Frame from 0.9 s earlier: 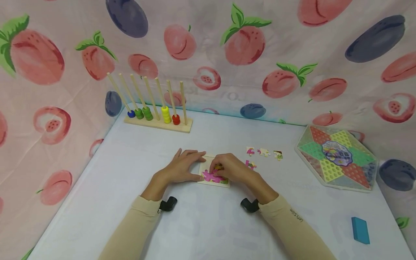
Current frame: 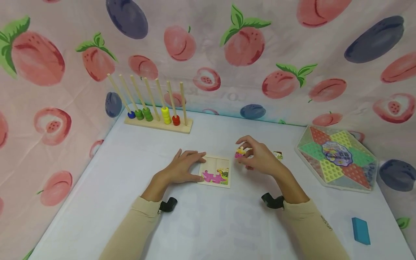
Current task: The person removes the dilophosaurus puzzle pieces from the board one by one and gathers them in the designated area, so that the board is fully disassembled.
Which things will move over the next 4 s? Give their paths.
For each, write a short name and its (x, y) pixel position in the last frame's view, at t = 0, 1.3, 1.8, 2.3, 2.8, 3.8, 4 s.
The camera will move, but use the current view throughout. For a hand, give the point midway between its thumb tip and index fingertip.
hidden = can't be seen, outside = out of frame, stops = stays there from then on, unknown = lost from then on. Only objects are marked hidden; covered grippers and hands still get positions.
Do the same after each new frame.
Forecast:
pink and yellow puzzle piece: (240, 153) (266, 166) stops
right hand: (237, 152) (265, 166) (265, 167) (265, 168) (266, 167) (226, 170) (222, 173)

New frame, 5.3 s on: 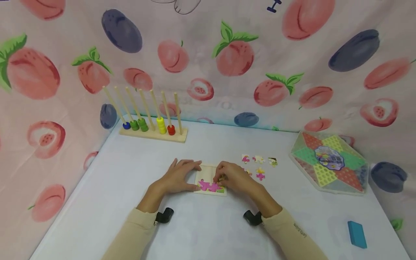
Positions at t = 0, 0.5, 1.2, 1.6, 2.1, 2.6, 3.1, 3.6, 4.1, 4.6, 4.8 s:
yellow, white and green puzzle piece: (221, 179) (221, 179) (228, 172) (251, 166) (278, 169) (277, 175) stops
right hand: (217, 185) (217, 184) (223, 175) (246, 168) (274, 171) (275, 176) (276, 177) (277, 176) (276, 175) (269, 167) (257, 161)

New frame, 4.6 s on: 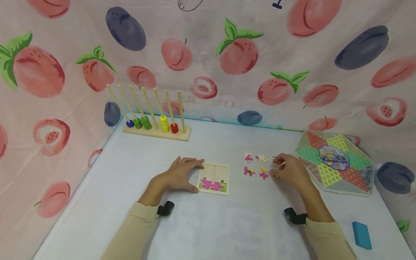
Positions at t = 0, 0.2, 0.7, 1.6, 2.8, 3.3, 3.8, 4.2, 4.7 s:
pink corner puzzle piece with green edge: (205, 183) (205, 183) (205, 183) (205, 183) (205, 183) (206, 182) (219, 178) (242, 171) (252, 186)
right hand: (272, 167) (261, 160) (221, 171) (207, 183) (208, 184) (207, 184) (219, 176) (240, 173) (253, 184)

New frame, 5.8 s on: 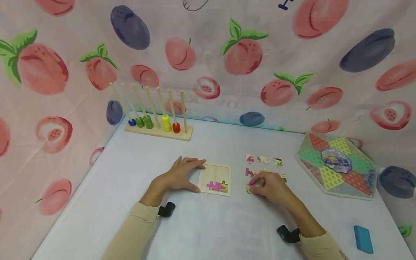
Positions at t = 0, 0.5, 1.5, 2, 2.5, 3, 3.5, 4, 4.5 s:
right hand: (251, 187) (252, 187) (237, 175) (217, 179) (214, 186) (214, 188) (214, 189) (214, 189) (217, 184)

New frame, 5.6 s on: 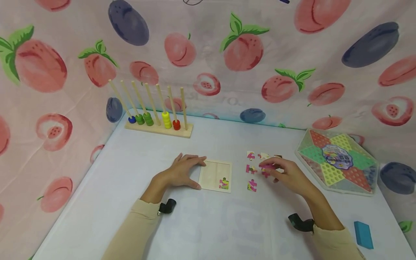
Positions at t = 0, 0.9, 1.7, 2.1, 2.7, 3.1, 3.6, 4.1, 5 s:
mostly pink puzzle piece: (267, 167) (267, 186) stops
right hand: (263, 170) (269, 186) (269, 187) (269, 185) (260, 172) (241, 168) (224, 180) (224, 187) (224, 186)

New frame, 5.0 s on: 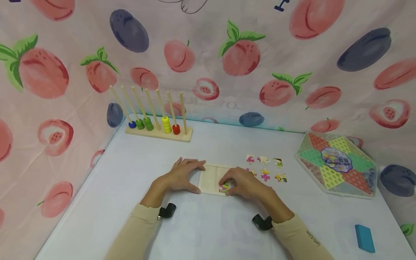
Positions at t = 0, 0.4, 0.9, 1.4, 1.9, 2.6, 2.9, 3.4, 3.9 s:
green and pink corner puzzle piece: (224, 188) (224, 188) (224, 188) (233, 176) (264, 167) (287, 188) (286, 192) stops
right hand: (223, 190) (223, 190) (222, 189) (233, 176) (260, 169) (285, 187) (283, 192) stops

